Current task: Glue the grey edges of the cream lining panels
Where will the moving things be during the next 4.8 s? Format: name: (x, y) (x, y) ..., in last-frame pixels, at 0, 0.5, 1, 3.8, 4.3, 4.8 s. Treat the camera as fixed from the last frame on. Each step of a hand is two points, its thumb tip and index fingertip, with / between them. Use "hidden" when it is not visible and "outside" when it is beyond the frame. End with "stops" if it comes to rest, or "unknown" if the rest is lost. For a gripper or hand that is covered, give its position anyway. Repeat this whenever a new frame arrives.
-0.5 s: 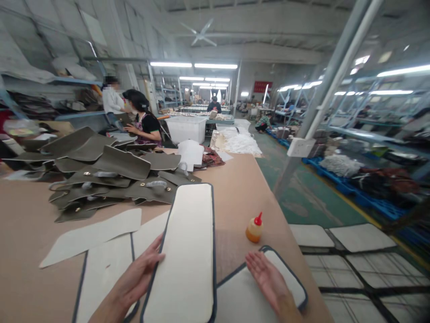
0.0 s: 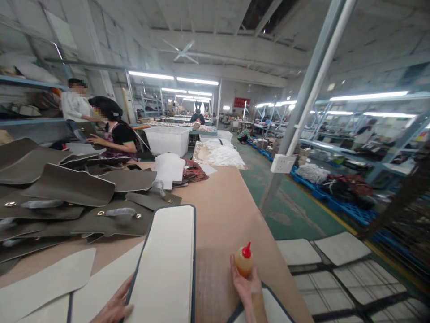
cream lining panel with grey edges: (157, 291) (164, 271) (182, 281) hidden hidden outside
glue bottle with red nozzle: (244, 262) (245, 254) (254, 259) hidden hidden hidden
right hand: (251, 262)/(236, 257) (252, 257)/(244, 251) (261, 262)/(264, 248) unknown

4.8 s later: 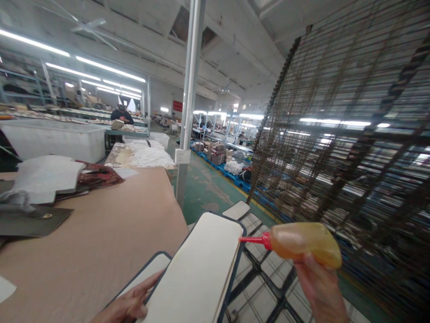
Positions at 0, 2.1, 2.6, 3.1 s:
cream lining panel with grey edges: (200, 274) (179, 282) (187, 272) (201, 263)
glue bottle with red nozzle: (300, 243) hidden (274, 286) (249, 300)
left hand: (145, 314)/(173, 270) (150, 288)/(165, 252) (161, 278)/(171, 244) (177, 273)/(181, 240)

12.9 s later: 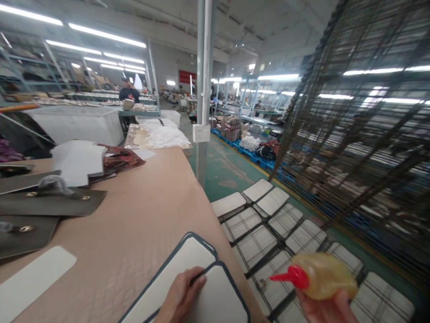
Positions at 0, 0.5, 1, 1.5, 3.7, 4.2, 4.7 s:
cream lining panel with grey edges: (214, 307) outside outside outside outside (240, 322) (249, 310)
glue bottle with red nozzle: (319, 276) outside outside outside outside outside outside
left hand: (205, 275)/(207, 277) (294, 319)/outside outside outside (283, 265)/(265, 272) (268, 248)/(256, 255) (268, 242)/(257, 250)
right hand: (340, 278)/(321, 264) outside/(413, 252) outside outside outside unknown

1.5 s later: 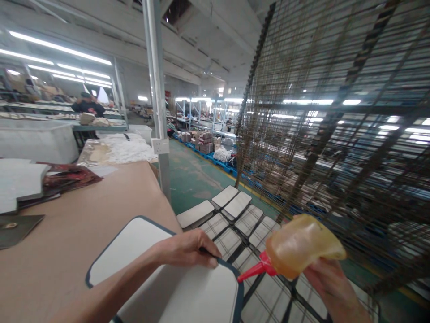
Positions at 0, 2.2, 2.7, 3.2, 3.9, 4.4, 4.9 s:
cream lining panel with grey edges: (188, 303) (156, 297) (165, 286) (175, 277) (160, 285) (164, 279) (187, 260)
glue bottle with red nozzle: (300, 247) (301, 278) (301, 263) (301, 249) (286, 238) (294, 247) (287, 240)
left hand: (223, 269)/(206, 272) (200, 235)/(192, 246) (194, 226)/(190, 237) (195, 223)/(192, 234) (198, 224)/(195, 236) (192, 219)/(192, 228) (190, 213)/(189, 220)
right hand: (307, 252)/(304, 222) (297, 283)/(301, 254) unknown

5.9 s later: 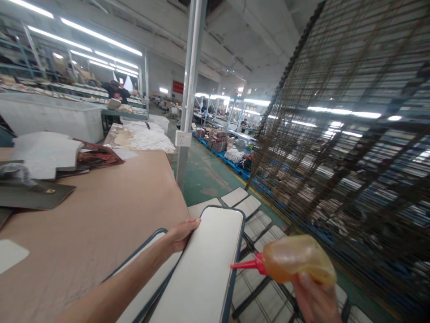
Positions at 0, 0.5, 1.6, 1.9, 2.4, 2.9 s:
cream lining panel with grey edges: (204, 269) (192, 287) (180, 318) (183, 301) (184, 290) (185, 283)
glue bottle with red nozzle: (296, 260) (279, 279) (266, 304) (261, 297) (264, 289) (267, 303)
left hand: (206, 221)/(201, 226) (195, 231)/(197, 235) (186, 245)/(190, 248) (184, 235)/(190, 237) (185, 227)/(191, 229) (184, 223)/(190, 224)
right hand: (299, 267)/(307, 242) (285, 283)/(288, 254) (272, 312)/(274, 277) (268, 304)/(268, 271) (272, 299)/(267, 265) (275, 312)/(271, 271)

